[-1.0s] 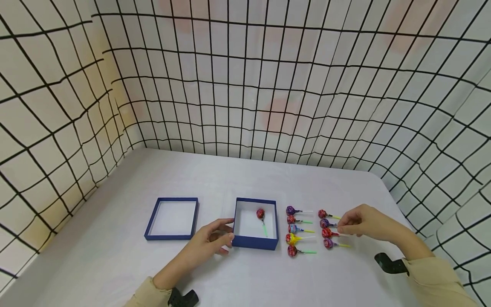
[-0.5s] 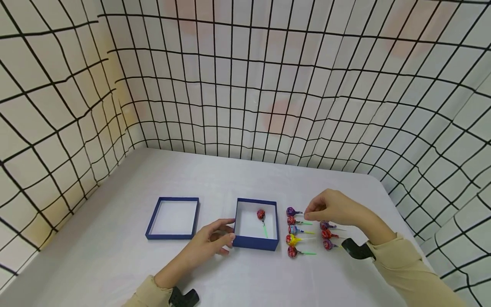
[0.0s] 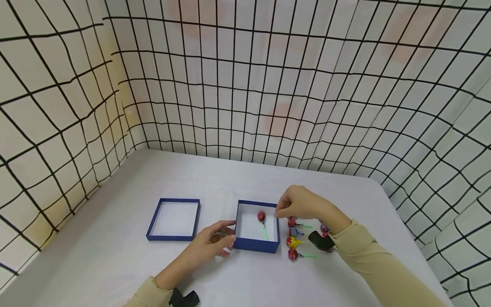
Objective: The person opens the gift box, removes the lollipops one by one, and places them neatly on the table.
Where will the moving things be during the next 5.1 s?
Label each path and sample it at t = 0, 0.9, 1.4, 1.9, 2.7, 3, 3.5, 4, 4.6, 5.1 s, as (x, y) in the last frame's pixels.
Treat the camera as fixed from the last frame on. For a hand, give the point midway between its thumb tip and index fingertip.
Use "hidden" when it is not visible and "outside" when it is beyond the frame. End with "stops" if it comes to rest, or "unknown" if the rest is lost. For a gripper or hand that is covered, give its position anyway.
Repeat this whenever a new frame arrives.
red lollipop with green stick: (262, 219) (262, 219) (259, 218) (257, 220) (244, 222) (243, 222) (250, 216) (287, 216) (324, 242) (333, 259)
right hand: (280, 216) (266, 222) (263, 223) (260, 227) (260, 230) (262, 225) (270, 218) (306, 222) (343, 246) (352, 261)

